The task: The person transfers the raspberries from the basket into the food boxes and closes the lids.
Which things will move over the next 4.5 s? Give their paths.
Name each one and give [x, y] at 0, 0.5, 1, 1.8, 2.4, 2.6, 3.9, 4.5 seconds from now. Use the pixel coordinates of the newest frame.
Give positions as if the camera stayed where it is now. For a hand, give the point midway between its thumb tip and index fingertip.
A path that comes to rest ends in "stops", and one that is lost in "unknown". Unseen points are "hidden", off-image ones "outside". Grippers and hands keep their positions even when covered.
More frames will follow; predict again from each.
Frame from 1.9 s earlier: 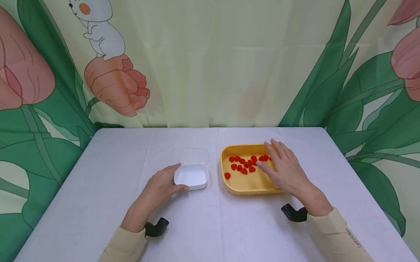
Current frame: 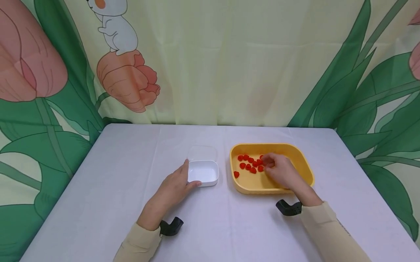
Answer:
red raspberry: [261, 168] [260, 169] [259, 167] [257, 161] [251, 158] [246, 156] [214, 162] [206, 166]
right hand: [266, 165] [263, 167] [262, 168] [262, 162] [256, 157] [250, 155] [217, 162] [209, 165]

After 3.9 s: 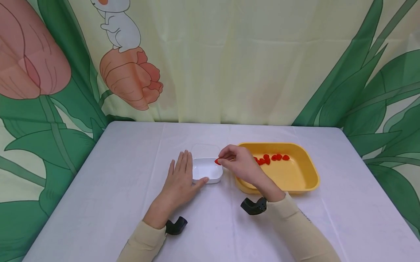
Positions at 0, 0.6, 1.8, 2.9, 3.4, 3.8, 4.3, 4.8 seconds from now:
red raspberry: [217, 162] [209, 165] [217, 177] stops
right hand: [220, 161] [212, 164] [207, 164] [246, 151] [261, 154] [265, 159] [265, 162] [262, 163]

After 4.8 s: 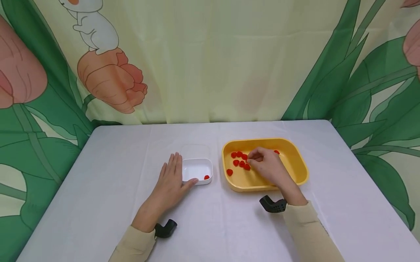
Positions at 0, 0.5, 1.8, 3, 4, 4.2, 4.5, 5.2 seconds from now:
red raspberry: [247, 167] [247, 167] [244, 168] [241, 162] [230, 156] [224, 156] [217, 158] [203, 163]
right hand: [251, 161] [249, 161] [246, 165] [243, 161] [233, 155] [226, 156] [218, 156] [203, 162]

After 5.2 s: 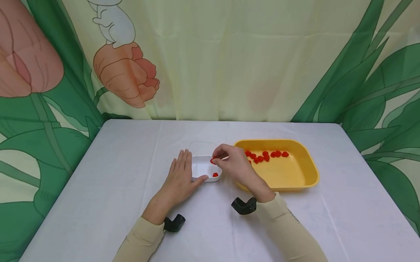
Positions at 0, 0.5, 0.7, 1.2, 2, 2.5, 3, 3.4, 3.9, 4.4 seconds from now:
red raspberry: [213, 161] [208, 163] [208, 166] [208, 172] stops
right hand: [215, 160] [210, 162] [210, 162] [210, 161] [230, 153] [241, 153] [249, 157] [249, 161] [248, 164] [247, 166]

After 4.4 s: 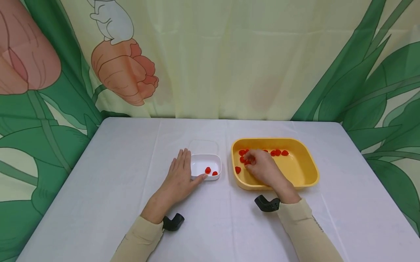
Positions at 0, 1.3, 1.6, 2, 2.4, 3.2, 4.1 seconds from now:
red raspberry: [247, 162] [246, 160] [244, 158] [241, 153] [232, 152] [221, 152] [211, 158]
right hand: [247, 165] [247, 161] [246, 158] [243, 154] [235, 152] [224, 153] [213, 160]

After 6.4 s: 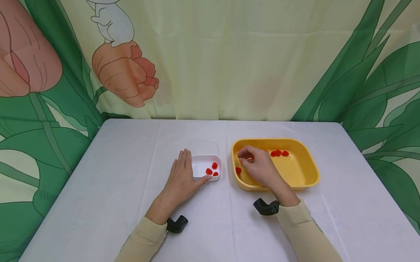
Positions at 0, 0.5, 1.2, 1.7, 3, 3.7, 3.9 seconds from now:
red raspberry: [238, 170] [238, 170] [238, 168] [238, 168] [238, 155] [233, 149] [229, 149]
right hand: [241, 159] [240, 165] [238, 169] [238, 169] [238, 157] [234, 149] [230, 149]

